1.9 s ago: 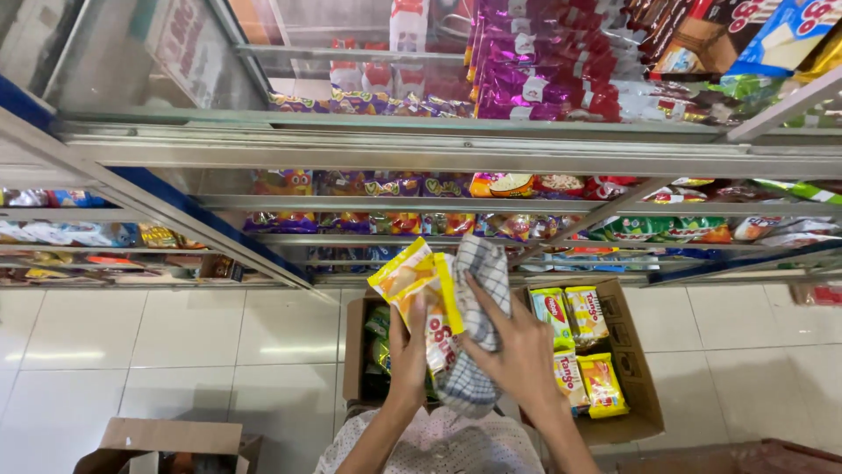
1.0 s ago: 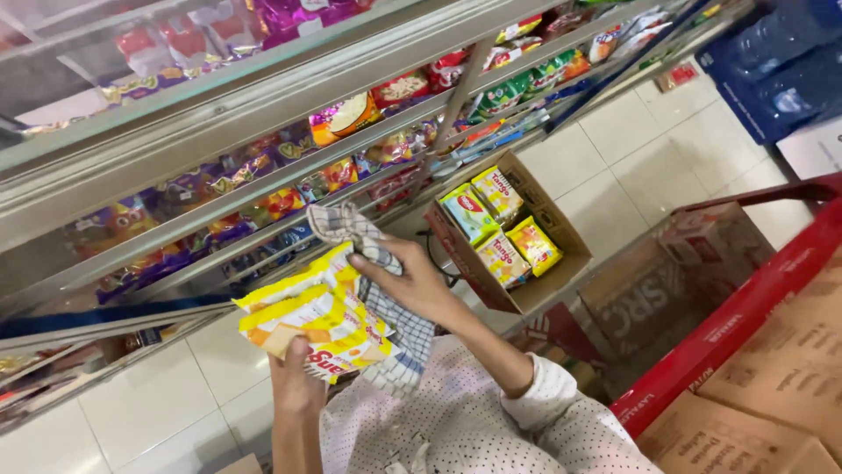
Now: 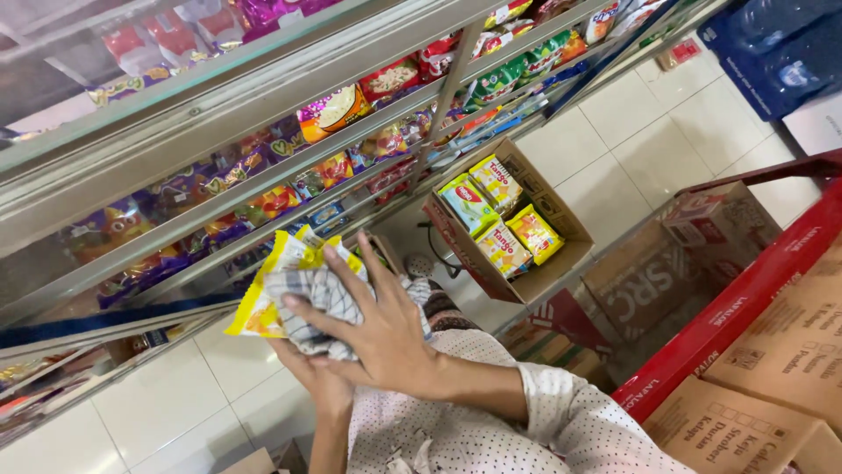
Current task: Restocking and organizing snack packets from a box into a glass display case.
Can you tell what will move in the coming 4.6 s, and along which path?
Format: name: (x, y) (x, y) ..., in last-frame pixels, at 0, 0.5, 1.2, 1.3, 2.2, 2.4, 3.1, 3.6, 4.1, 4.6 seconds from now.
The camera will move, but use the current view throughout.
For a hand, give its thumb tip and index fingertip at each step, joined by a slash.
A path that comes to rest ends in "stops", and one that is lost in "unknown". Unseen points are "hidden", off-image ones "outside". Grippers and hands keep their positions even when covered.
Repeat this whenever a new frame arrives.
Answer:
checkered cloth: (322, 305) (345, 247) (404, 300) (404, 298) (306, 320) (345, 330) (255, 309) outside outside outside
bunch of yellow Tango wafer packets: (287, 287) (317, 316) (304, 315) (307, 315) (306, 318) (318, 330) (206, 428) outside outside (233, 349)
left hand: (300, 337)/(290, 291) (328, 321)/(295, 304) (311, 317)/(275, 308) (292, 326)/(269, 311) (303, 355)/(294, 302) (285, 351)/(309, 311) outside/(173, 465) outside outside/(71, 463) (155, 389)/(167, 366)
right hand: (309, 367)/(288, 309) (326, 291)/(320, 251) (351, 312)/(359, 251) (352, 308)/(358, 249) (281, 371)/(233, 326) (268, 323)/(225, 292) (125, 332)/(97, 310) outside outside (402, 207)/(369, 198)

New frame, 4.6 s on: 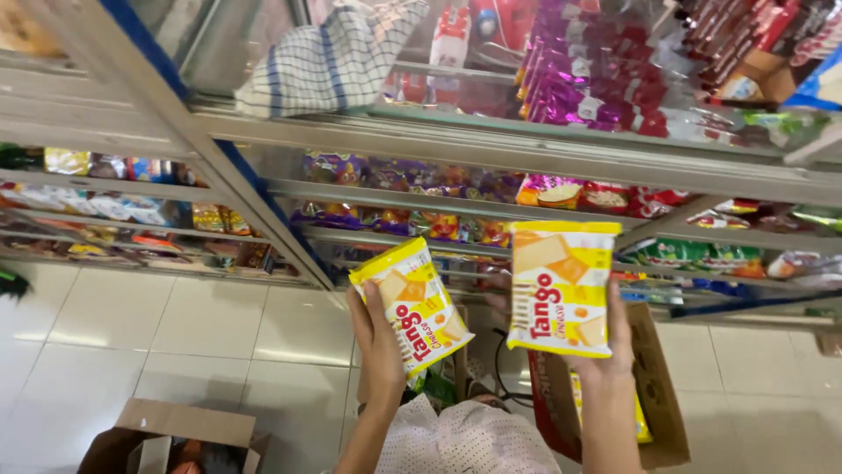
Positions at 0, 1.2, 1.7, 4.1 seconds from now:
bunch of yellow Tango wafer packets: (418, 305) (501, 313) (517, 344) hidden
left hand: (366, 294)/(361, 287) (449, 287)/(430, 254) (531, 348)/(506, 299) outside
right hand: (611, 287)/(575, 267) (546, 323)/(542, 307) (528, 355)/(544, 302) unknown

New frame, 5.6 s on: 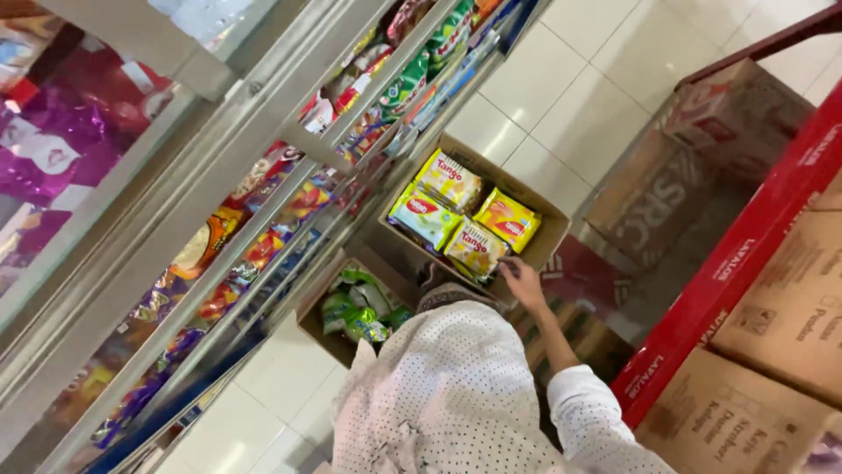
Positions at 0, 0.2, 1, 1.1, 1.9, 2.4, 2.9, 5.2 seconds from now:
yellow Tango cheese wafer packet: (450, 180) (450, 180) (463, 195) (462, 199) (494, 233) (379, 288) (387, 293) hidden
yellow Tango cheese wafer packet: hidden hidden hidden hidden (479, 226) (388, 280) (371, 296) hidden
yellow Tango cheese wafer packet: hidden hidden hidden hidden (463, 219) (398, 276) (367, 319) hidden
right hand: (501, 264)/(503, 257) (502, 252)/(497, 250) (468, 201)/(482, 203) (463, 203)/(488, 204) (509, 241)/(502, 245) (453, 224)/(469, 202) (447, 226)/(459, 195) outside

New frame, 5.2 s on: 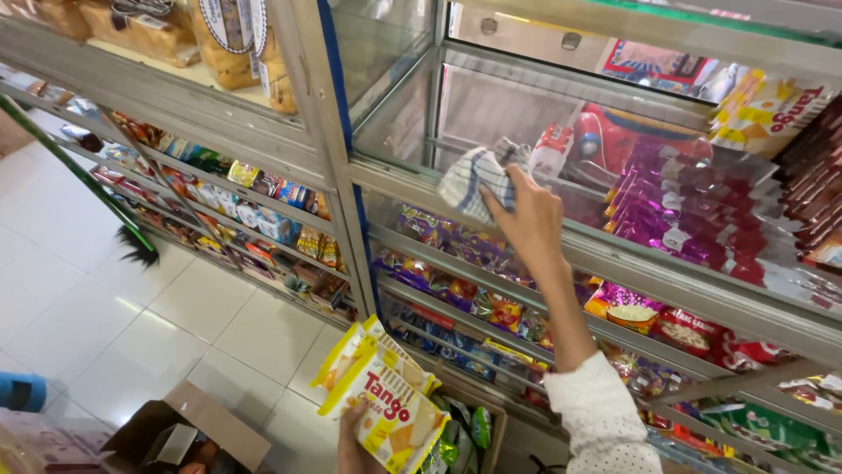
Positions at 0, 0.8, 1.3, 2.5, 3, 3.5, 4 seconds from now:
checkered cloth: (482, 178) (526, 411) (555, 376) (643, 428) (620, 438) (525, 460) (523, 406)
yellow Tango cheese wafer packet: hidden (529, 377) (518, 430) (522, 402) (595, 358) (505, 362) (524, 365)
yellow Tango cheese wafer packet: hidden (507, 354) (486, 358) (462, 342) (464, 347) (481, 324) (504, 338)
yellow Tango cheese wafer packet: hidden (498, 324) (482, 338) (443, 326) (437, 319) (461, 312) (501, 321)
right hand: (484, 189)/(505, 175) (527, 408)/(602, 363) (555, 378)/(594, 353) (645, 429)/(614, 412) (629, 453)/(661, 439) outside/(537, 441) (495, 424)/(565, 374)

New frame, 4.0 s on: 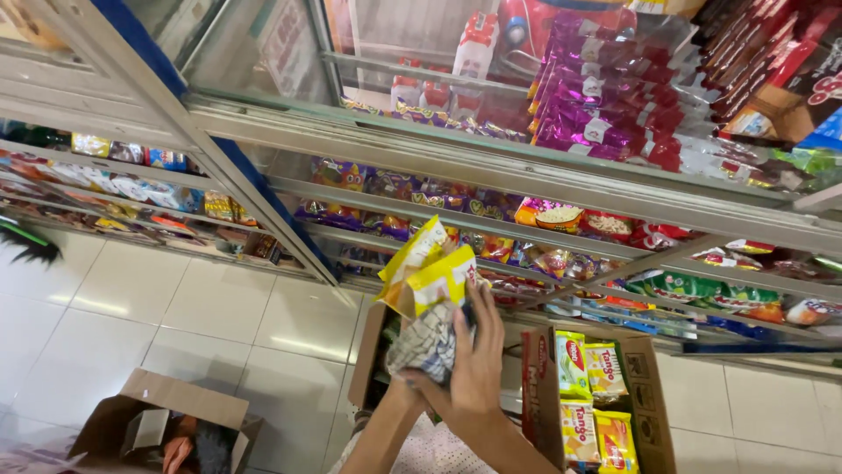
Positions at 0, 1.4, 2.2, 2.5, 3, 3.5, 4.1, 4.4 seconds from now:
checkered cloth: (429, 342) (579, 200) (523, 315) (429, 329) (492, 280) (466, 327) (453, 375) (450, 365)
yellow Tango cheese wafer packet: (442, 287) (551, 102) (522, 111) stops
yellow Tango cheese wafer packet: (418, 266) (403, 321) (412, 306) (410, 303) (414, 313) (415, 311) (416, 319) (415, 312)
yellow Tango cheese wafer packet: (412, 250) (358, 294) (397, 303) (398, 304) (399, 305) (402, 303) (364, 304) (352, 304)
left hand: (405, 317)/(439, 303) (371, 325)/(391, 302) (417, 318)/(401, 294) (422, 329)/(421, 299) (428, 329)/(410, 303) (430, 338)/(414, 312) (386, 349)/(412, 323) (378, 326)/(392, 302)
right hand: (408, 366)/(462, 299) (582, 189)/(602, 171) (513, 310)/(567, 271) (411, 340)/(454, 267) (485, 283)/(500, 261) (461, 314)/(474, 282) (451, 365)/(446, 348) (473, 360)/(467, 340)

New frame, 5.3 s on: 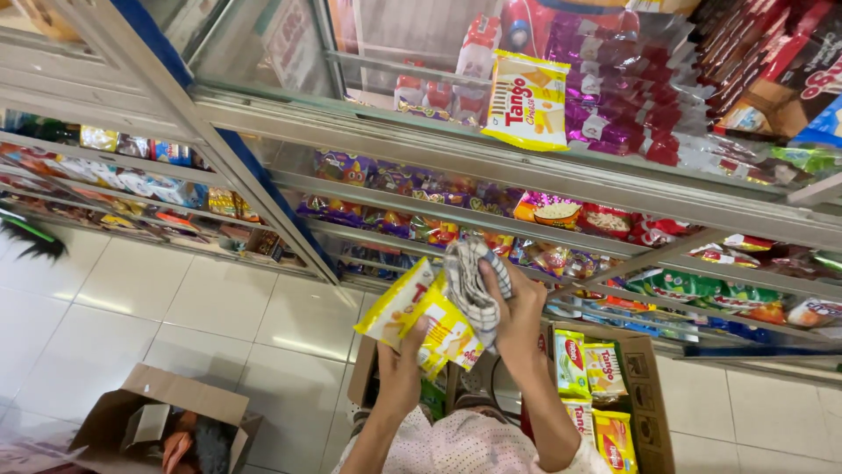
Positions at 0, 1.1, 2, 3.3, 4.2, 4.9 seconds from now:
checkered cloth: (474, 287) (495, 318) (514, 252) (482, 351) (444, 329) (549, 303)
yellow Tango cheese wafer packet: (445, 329) (414, 275) (415, 55) stops
yellow Tango cheese wafer packet: (400, 305) (348, 304) (364, 308) (426, 314) (436, 288) (414, 295)
left hand: (420, 324)/(418, 305) (343, 310)/(359, 288) (303, 324)/(344, 283) (406, 305)/(407, 297) (424, 322)/(442, 294) (378, 310)/(423, 287)
right hand: (489, 265)/(490, 256) (499, 288)/(492, 292) (499, 206)/(524, 158) (488, 333)/(485, 298) (420, 339)/(450, 276) (551, 302)/(560, 272)

